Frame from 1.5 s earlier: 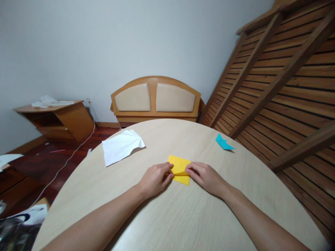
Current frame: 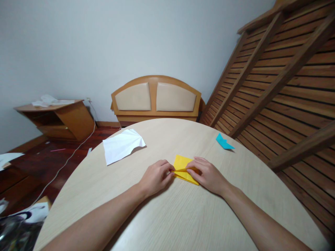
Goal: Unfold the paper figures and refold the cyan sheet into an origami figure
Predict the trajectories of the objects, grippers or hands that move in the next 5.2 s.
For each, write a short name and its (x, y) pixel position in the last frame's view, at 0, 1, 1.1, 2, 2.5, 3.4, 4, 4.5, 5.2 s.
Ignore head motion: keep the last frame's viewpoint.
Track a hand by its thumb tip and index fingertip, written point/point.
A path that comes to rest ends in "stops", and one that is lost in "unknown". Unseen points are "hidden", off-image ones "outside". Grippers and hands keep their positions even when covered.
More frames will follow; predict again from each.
yellow paper sheet: (184, 169) (182, 166) (182, 165) (183, 166) (185, 165) (188, 163) (189, 164) (190, 164) (189, 172)
left hand: (173, 173)/(175, 173) (177, 174)/(176, 173) (176, 173)/(175, 172) (175, 174)/(180, 171) (177, 176)/(178, 173) (185, 191)/(181, 179) (185, 191)/(181, 177) (186, 190)/(181, 176) (183, 179)/(176, 167)
right hand: (188, 170)/(185, 171) (183, 171)/(183, 174) (183, 172)/(183, 174) (184, 172)/(182, 173) (181, 175)/(179, 175) (185, 173)/(180, 172) (187, 174)/(182, 176) (188, 175)/(181, 173) (190, 164)/(186, 161)

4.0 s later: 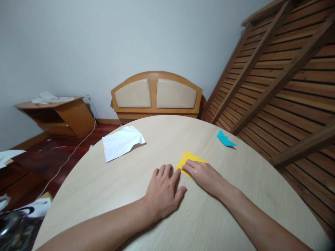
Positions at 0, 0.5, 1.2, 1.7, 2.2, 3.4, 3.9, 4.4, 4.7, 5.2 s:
yellow paper sheet: (189, 160) (190, 160) (190, 169) (184, 168) (181, 164) (188, 169) (184, 174) (183, 170) (193, 175) (195, 181)
left hand: (186, 187)/(182, 174) (186, 187)/(182, 172) (184, 175)/(176, 163) (178, 166)/(176, 157) (173, 160)/(175, 161) (182, 170)/(173, 147) (176, 162)/(177, 163) (175, 157)/(174, 160) (181, 155)/(177, 160) (178, 151)/(175, 158)
right hand: (187, 171)/(183, 172) (188, 172)/(181, 170) (190, 161)/(187, 157) (189, 162)/(186, 158) (186, 167)/(184, 164) (194, 155)/(196, 147) (192, 158)/(193, 150) (188, 160)/(192, 148) (198, 156)/(204, 143) (192, 161)/(193, 150)

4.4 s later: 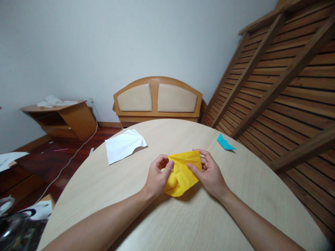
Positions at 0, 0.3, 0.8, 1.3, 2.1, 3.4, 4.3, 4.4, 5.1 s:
yellow paper sheet: (183, 173) (193, 178) (195, 184) (195, 186) (197, 193) (200, 197) (201, 193) (201, 193) (195, 217)
left hand: (176, 160)/(175, 163) (181, 158)/(177, 163) (178, 154)/(175, 161) (177, 155)/(175, 160) (180, 158)/(177, 163) (181, 160)/(179, 166) (178, 160)/(175, 166) (178, 160)/(175, 166) (181, 168)/(182, 171)
right hand: (188, 164)/(192, 152) (197, 159)/(203, 147) (192, 164)/(193, 153) (193, 161)/(191, 156) (199, 152)/(194, 156) (203, 152)/(199, 152) (201, 152)/(197, 153) (201, 152)/(197, 153) (180, 172)/(175, 174)

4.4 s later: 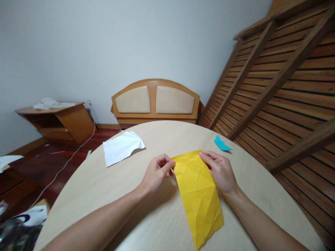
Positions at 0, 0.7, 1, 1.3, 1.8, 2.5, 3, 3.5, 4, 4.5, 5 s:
yellow paper sheet: (198, 194) (192, 217) (190, 212) (190, 209) (176, 182) (187, 204) (192, 190) (196, 187) (196, 189) (177, 182) (160, 217)
left hand: (176, 161)/(173, 167) (178, 169)/(179, 172) (173, 164)/(173, 166) (169, 160)/(170, 162) (157, 147)/(157, 150) (170, 158)/(171, 161) (167, 151)/(170, 156) (170, 162)/(167, 164) (168, 161)/(166, 162) (176, 164)/(174, 165) (174, 198)/(174, 200)
right hand: (198, 153)/(194, 154) (178, 174)/(173, 175) (177, 174)/(173, 177) (180, 175)/(177, 179) (186, 172)/(190, 176) (184, 180)/(180, 172) (189, 172)/(183, 172) (191, 169)/(186, 171) (192, 170)/(186, 167) (183, 168)/(179, 158) (186, 184)/(179, 183)

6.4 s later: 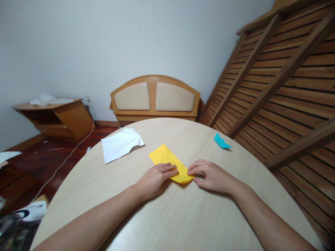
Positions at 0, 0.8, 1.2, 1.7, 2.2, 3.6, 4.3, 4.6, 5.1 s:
yellow paper sheet: (171, 164) (169, 160) (171, 161) (171, 169) (171, 171) stops
left hand: (169, 178)/(180, 174) (165, 172)/(176, 168) (164, 173)/(172, 170) (172, 186)/(180, 185) (175, 187)/(179, 186) (162, 169)/(164, 158) (169, 179)/(172, 165) (170, 183)/(177, 171) (173, 190)/(175, 179)
right hand: (196, 179)/(185, 177) (190, 175)/(187, 170) (190, 169)/(187, 170) (197, 177)/(187, 178) (181, 185)/(185, 182) (181, 197)/(172, 190) (185, 214)/(176, 198) (183, 211)/(178, 198) (183, 205)/(180, 179)

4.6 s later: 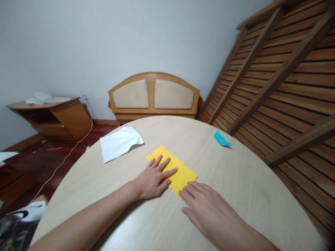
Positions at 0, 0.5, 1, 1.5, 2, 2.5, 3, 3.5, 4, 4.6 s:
yellow paper sheet: (172, 172) (172, 171) (169, 164) (169, 164) (170, 164) (171, 163) (169, 162) (180, 173) (183, 184) (183, 184)
left hand: (170, 182)/(178, 169) (174, 189)/(175, 178) (169, 173)/(168, 174) (167, 171)/(167, 171) (168, 174)/(176, 169) (171, 176)/(177, 170) (176, 178)/(177, 170) (175, 176)/(175, 183) (178, 178)/(175, 187) (183, 180)/(182, 184)
right hand: (184, 210)/(179, 197) (184, 203)/(180, 178) (193, 175)/(193, 179) (193, 172)/(196, 178) (201, 177)/(198, 178) (194, 175)/(195, 171) (188, 169)/(187, 170) (185, 169)/(184, 167) (185, 172)/(181, 169) (184, 181)/(181, 178)

